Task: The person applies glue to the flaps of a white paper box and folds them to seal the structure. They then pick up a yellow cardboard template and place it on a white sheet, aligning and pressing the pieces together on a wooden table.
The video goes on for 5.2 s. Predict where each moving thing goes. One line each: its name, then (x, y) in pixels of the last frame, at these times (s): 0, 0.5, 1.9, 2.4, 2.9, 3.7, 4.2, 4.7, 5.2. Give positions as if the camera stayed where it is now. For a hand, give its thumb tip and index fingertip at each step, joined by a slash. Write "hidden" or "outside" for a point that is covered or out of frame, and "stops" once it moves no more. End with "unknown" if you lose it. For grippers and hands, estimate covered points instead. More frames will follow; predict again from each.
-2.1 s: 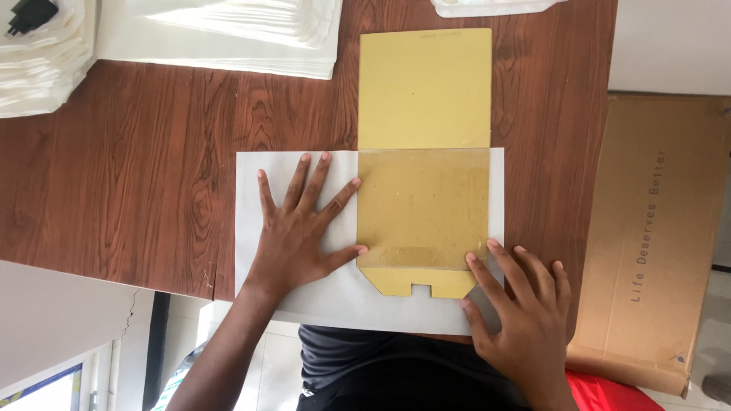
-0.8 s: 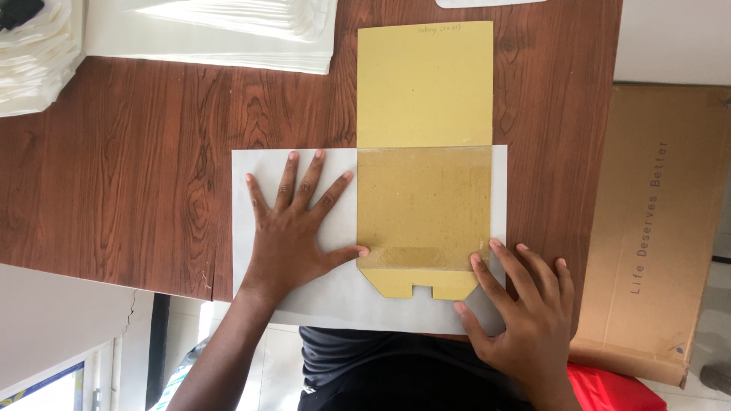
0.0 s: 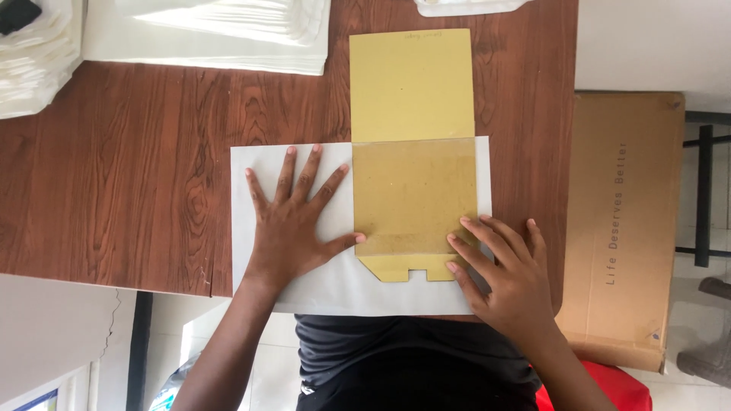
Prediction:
yellow cardboard template: (413, 155) (414, 156) (414, 153) (410, 156) (421, 157) (419, 120) (419, 120) (419, 120) (412, 140)
white paper sheet: (346, 224) (346, 223) (344, 226) (336, 233) (366, 230) (424, 233) (423, 234) (424, 245) (421, 251)
left hand: (368, 240)/(345, 163) (368, 239)/(346, 163) (195, 316)/(207, 318) (253, 303)/(262, 302) (402, 325)/(395, 325) (481, 331)/(461, 316) (390, 221)/(388, 178) (397, 246)/(390, 193) (416, 351)/(446, 303)
right hand: (452, 262)/(451, 243) (450, 260)/(451, 241) (444, 272)/(450, 241) (443, 276)/(449, 245) (448, 276)/(445, 244) (482, 259)/(477, 228) (469, 261)/(468, 239) (489, 146)/(491, 128) (446, 62)/(445, 52)

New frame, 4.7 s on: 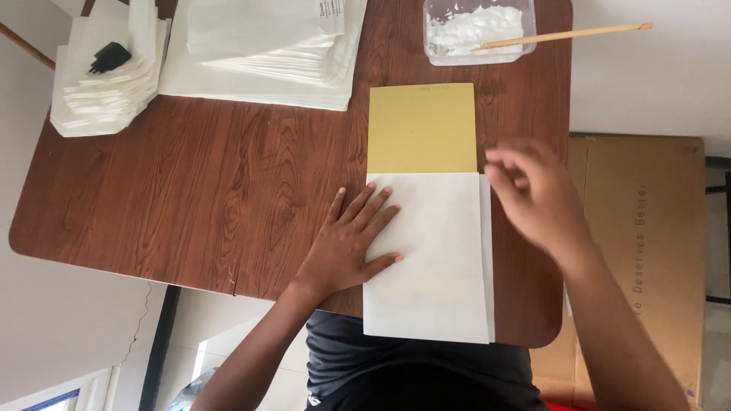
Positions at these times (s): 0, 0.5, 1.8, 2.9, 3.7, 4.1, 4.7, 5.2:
yellow cardboard template: (423, 151) (420, 165) (417, 195) (412, 192) (404, 190) (405, 193) (408, 191) (429, 186)
white paper sheet: (426, 257) (423, 261) (348, 248) (340, 245) stops
left hand: (402, 257)/(398, 209) (416, 359)/(444, 311) (391, 301)/(385, 247) (382, 300)/(363, 249) (374, 300)/(359, 259) (374, 306)/(359, 264) (374, 302)/(361, 258) (391, 295)/(381, 252)
right hand: (483, 168)/(487, 154) (451, 100)/(450, 91) (465, 301)/(464, 279) (466, 294)/(463, 279) (451, 301)/(456, 276) (448, 302)/(454, 280) (452, 296)/(455, 275) (473, 298)/(478, 273)

